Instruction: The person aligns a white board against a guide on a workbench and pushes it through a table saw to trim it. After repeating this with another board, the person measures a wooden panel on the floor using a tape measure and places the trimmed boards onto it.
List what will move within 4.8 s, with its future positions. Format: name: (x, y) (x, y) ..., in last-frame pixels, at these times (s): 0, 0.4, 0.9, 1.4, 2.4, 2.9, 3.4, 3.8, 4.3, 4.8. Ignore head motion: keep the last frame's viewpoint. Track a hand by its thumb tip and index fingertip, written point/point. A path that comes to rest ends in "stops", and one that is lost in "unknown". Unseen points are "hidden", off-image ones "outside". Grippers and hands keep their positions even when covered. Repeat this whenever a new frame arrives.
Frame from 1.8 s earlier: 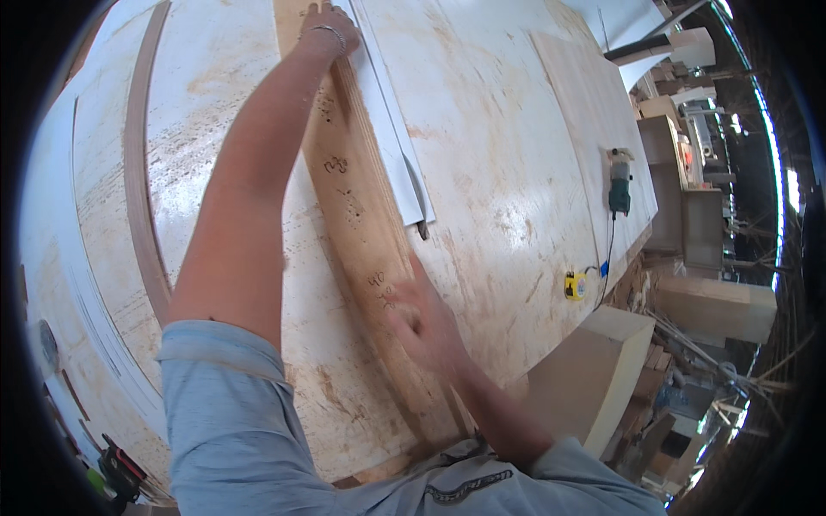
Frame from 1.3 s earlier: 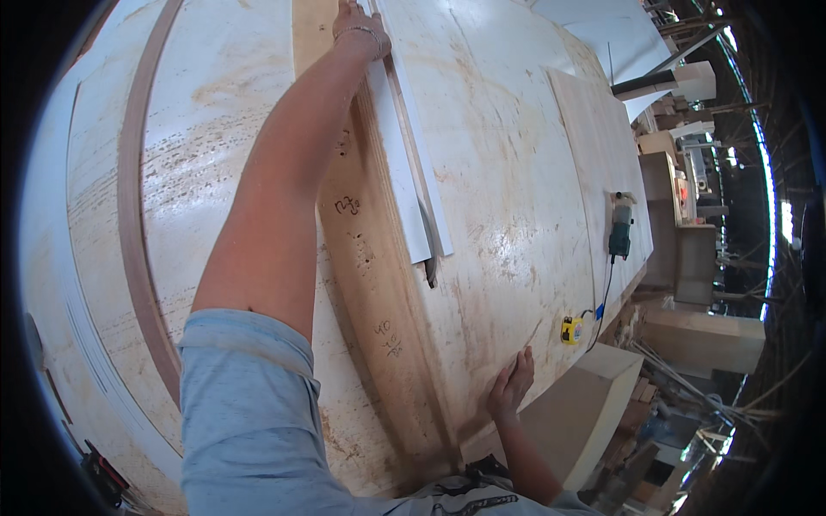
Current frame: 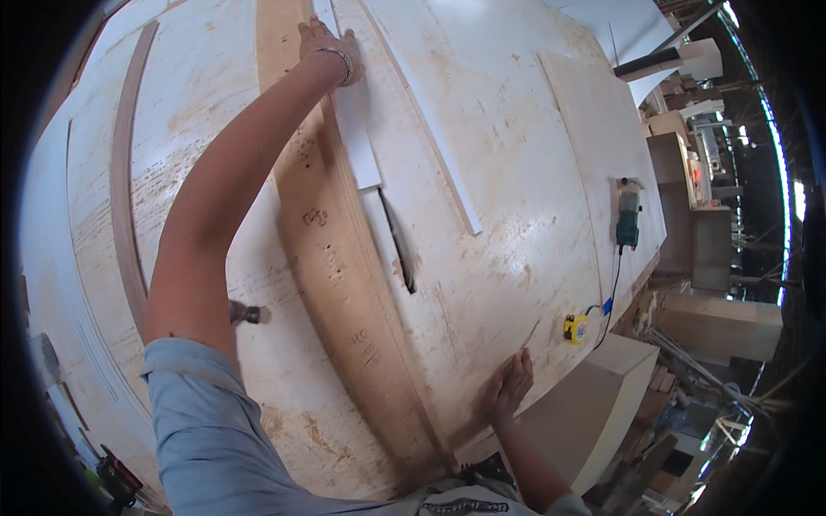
white-faced wooden strip: (346, 90) (333, 57) (133, 115) (123, 353) outside outside outside (635, 503) (614, 461) (625, 459)
white-faced wooden strip: (121, 187) (121, 187) (121, 187) (115, 357) outside outside (613, 473) (634, 470) (611, 424) (613, 428)
left hand: (348, 49)/(338, 28) (352, 51)/(346, 38) (108, 155)/(123, 191) (241, 442)/(209, 440) outside outside outside/(535, 511) outside/(567, 501) (483, 467)/(479, 465) (565, 372)/(562, 366)
right hand: (500, 372)/(519, 353) (500, 373)/(518, 353) (498, 370)/(517, 354) (490, 356)/(511, 341) (475, 473)/(470, 467) (483, 490)/(480, 484) (580, 510)/(578, 495) (607, 495)/(605, 492) (572, 494)/(581, 491) (590, 463)/(598, 459)

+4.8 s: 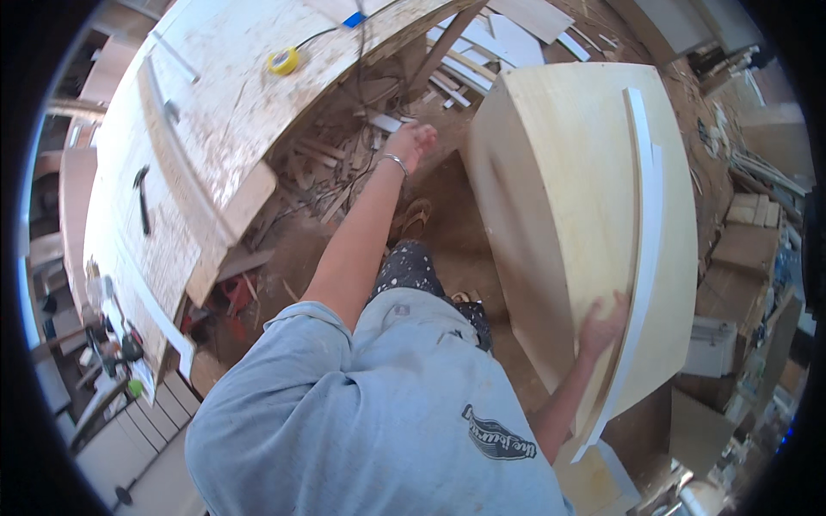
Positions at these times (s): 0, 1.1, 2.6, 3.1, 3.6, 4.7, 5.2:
white-faced wooden strip: (652, 277) (652, 277) (652, 277) (601, 265) (599, 307) (587, 326) (587, 326)
white-faced wooden strip: (644, 232) (644, 232) (637, 238) (625, 267) stops
left hand: (418, 123)/(422, 120) (451, 181)/(450, 198) (480, 252)/(480, 243) (534, 165)/(527, 146) (514, 155)/(499, 138) (631, 444)/(628, 437) (660, 429)/(660, 426)
right hand: (600, 299)/(619, 293) (525, 233)/(507, 211) (636, 285)/(657, 284) (574, 267)/(595, 255) (568, 270)/(591, 261) (528, 458)/(523, 453) (579, 444)/(573, 442)

